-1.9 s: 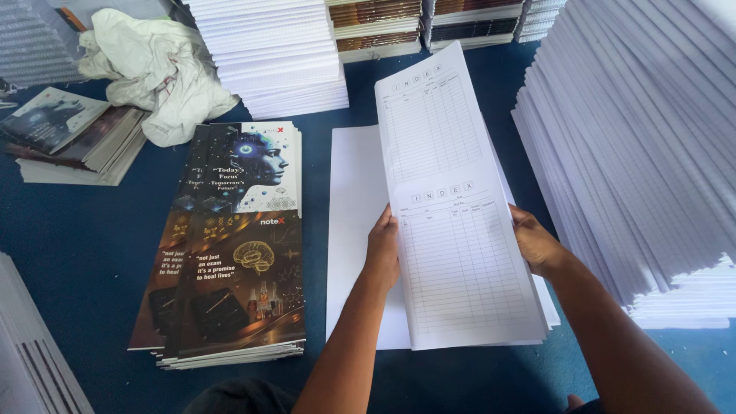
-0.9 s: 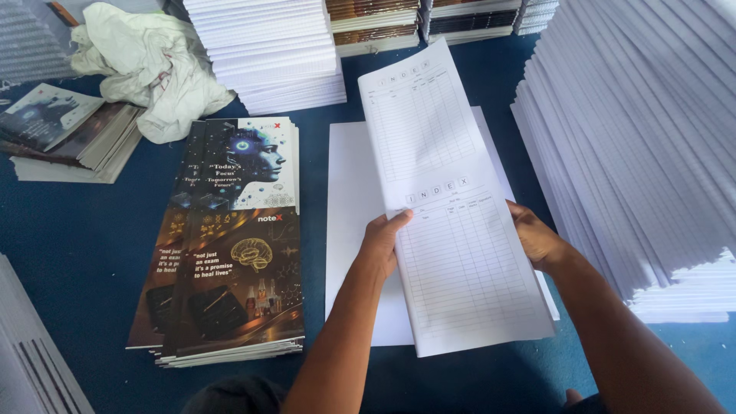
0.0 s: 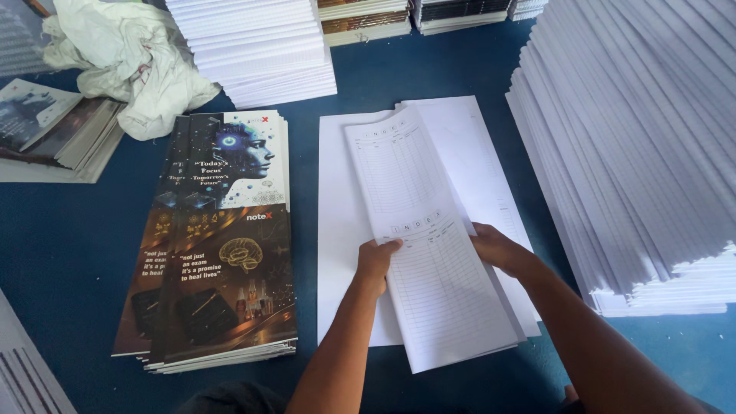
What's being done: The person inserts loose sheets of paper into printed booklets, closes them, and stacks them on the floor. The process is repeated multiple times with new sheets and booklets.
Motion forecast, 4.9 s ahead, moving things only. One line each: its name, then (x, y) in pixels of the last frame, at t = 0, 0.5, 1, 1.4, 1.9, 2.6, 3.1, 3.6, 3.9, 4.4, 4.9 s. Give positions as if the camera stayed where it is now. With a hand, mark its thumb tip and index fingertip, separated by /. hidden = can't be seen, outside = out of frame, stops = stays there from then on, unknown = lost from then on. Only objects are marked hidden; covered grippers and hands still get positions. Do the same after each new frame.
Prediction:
folded paper bundle with index page: (423, 236) (423, 230) (420, 227) (423, 224) (422, 231) (435, 208) (450, 227) (453, 228) (454, 229) (456, 220) (485, 199)
printed noteX booklet cover: (233, 216) (233, 216) (233, 216) (233, 216) (233, 216) (233, 216) (233, 216) (247, 221) (251, 219) (315, 208) (370, 215)
left hand: (400, 242)/(400, 239) (390, 234)/(391, 238) (387, 232)/(390, 238) (386, 226)/(393, 235) (388, 237)/(389, 242) (369, 227)/(370, 229) (300, 253)/(273, 241) (308, 270)/(272, 242) (308, 257)/(297, 257) (355, 238)/(346, 231) (414, 236)/(408, 239)
right hand: (451, 234)/(451, 234) (454, 216)/(462, 235) (478, 192)/(462, 223) (471, 197)/(458, 220) (443, 237)/(447, 242) (458, 220)/(459, 209) (473, 237)/(476, 227) (476, 241)/(478, 229) (476, 240)/(480, 229) (480, 231)/(483, 222) (509, 211)/(513, 199)

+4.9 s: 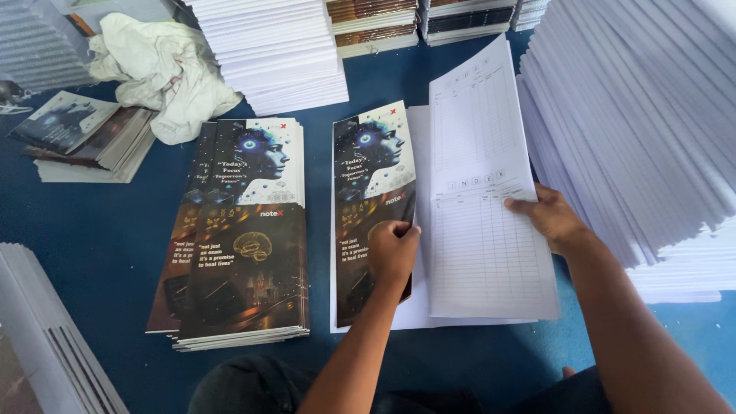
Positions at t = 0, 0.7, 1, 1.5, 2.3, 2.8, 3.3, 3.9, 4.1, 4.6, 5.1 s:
folded paper bundle with index page: (484, 192) (495, 179) (481, 188) (481, 186) (436, 207) (432, 202) (426, 195) (427, 194) (428, 194) hidden hidden
printed noteX booklet cover: (375, 207) (376, 205) (373, 202) (373, 200) (421, 202) (423, 199) (420, 192) (421, 189) (422, 189) stops
left hand: (417, 228)/(411, 231) (418, 229)/(413, 231) (414, 231)/(407, 226) (416, 231)/(407, 226) (478, 250)/(466, 251) (377, 234)/(376, 217) (372, 231)/(373, 214) (374, 227)/(366, 210) (375, 229)/(366, 210) (379, 229)/(372, 209) (384, 230)/(370, 208)
right hand: (507, 202)/(512, 193) (521, 192)/(524, 179) (504, 198)/(509, 186) (504, 198)/(509, 187) (464, 218)/(458, 210) (465, 216)/(458, 208) (459, 210)/(455, 210) (462, 210)/(455, 207) (463, 210)/(456, 208) (461, 217)/(455, 211) (460, 219)/(455, 216)

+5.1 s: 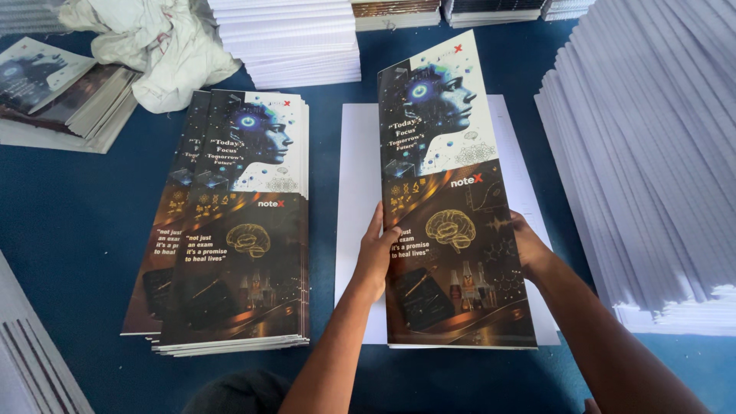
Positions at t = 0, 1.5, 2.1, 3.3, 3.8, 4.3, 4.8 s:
printed noteX booklet cover: (445, 184) (443, 201) (441, 204) (405, 194) (264, 187) (26, 254) outside
left hand: (398, 231)/(383, 204) (408, 237)/(399, 218) (407, 236)/(401, 225) (367, 232)/(361, 206) (222, 244)/(214, 216) outside outside
right hand: (480, 225)/(473, 220) (485, 224)/(475, 221) (472, 231)/(469, 224) (436, 224)/(438, 216) (309, 213)/(310, 203) (98, 270)/(107, 250) outside

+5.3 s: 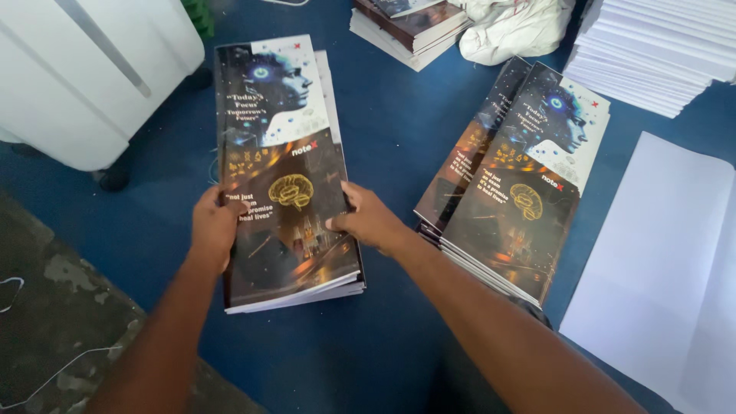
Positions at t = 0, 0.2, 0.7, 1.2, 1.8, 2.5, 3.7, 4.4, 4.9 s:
printed noteX booklet cover: (283, 161) (285, 163) (290, 161) (288, 162) (290, 162) (287, 161) (303, 144) stops
left hand: (247, 204)/(242, 184) (250, 208)/(244, 189) (254, 208)/(250, 184) (254, 208)/(247, 180) (252, 210)/(238, 183) (264, 181)/(246, 137) (288, 164)/(253, 137) (342, 153)/(341, 121) (541, 186)/(564, 154)
right hand: (327, 225)/(322, 188) (331, 232)/(328, 193) (334, 235)/(336, 195) (337, 235)/(348, 203) (334, 240)/(339, 192) (334, 241)/(334, 195) (337, 233)/(342, 192) (538, 218)/(551, 184) (647, 292)/(668, 272)

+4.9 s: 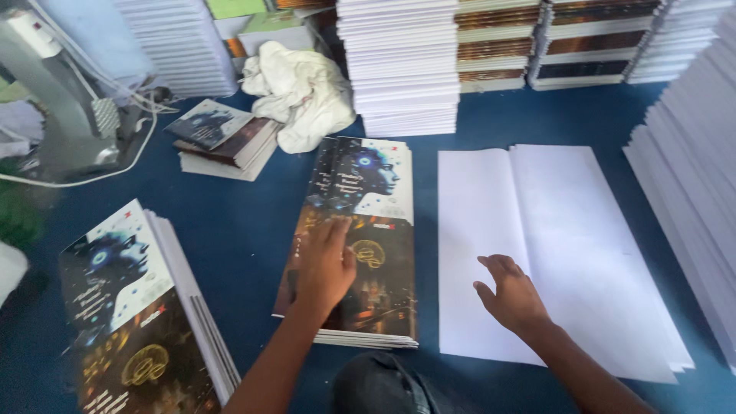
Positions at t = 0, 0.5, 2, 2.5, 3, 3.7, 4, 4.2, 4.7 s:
left hand: (346, 249)/(346, 219) (452, 273)/(468, 250) unknown
right hand: (477, 284)/(483, 259) (524, 301)/(535, 275) (517, 307)/(532, 279) (515, 310)/(530, 281) (515, 308)/(530, 280) (521, 304)/(533, 281) (523, 304)/(533, 282) (529, 295)/(536, 274) outside

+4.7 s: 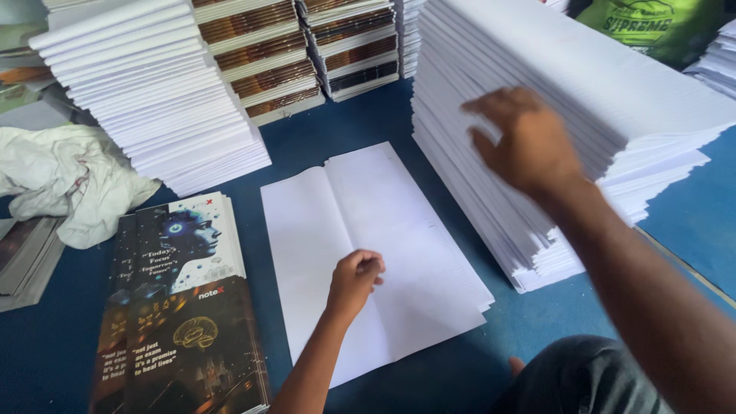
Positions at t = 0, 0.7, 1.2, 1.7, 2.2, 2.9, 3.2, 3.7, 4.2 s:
folded bundle of ruled sheets: (581, 63) (607, 47) (597, 65) (577, 70) (551, 83) (497, 112) (474, 135) (409, 185) (402, 219)
left hand: (378, 264)/(382, 264) (514, 155)/(511, 159) (498, 94)/(546, 113) (550, 128)/(541, 120) (506, 147)/(503, 138) (441, 205)/(438, 182) (429, 235)/(421, 208) (380, 286)/(371, 268) (335, 348)/(301, 338)
right hand: (475, 136)/(470, 111) (606, 118)/(600, 93) (516, 119)/(542, 121) (590, 94)/(630, 111) (602, 96)/(637, 126) (525, 134)/(523, 139) (497, 161)/(494, 148) (438, 217)/(435, 193) (429, 241)/(428, 222)

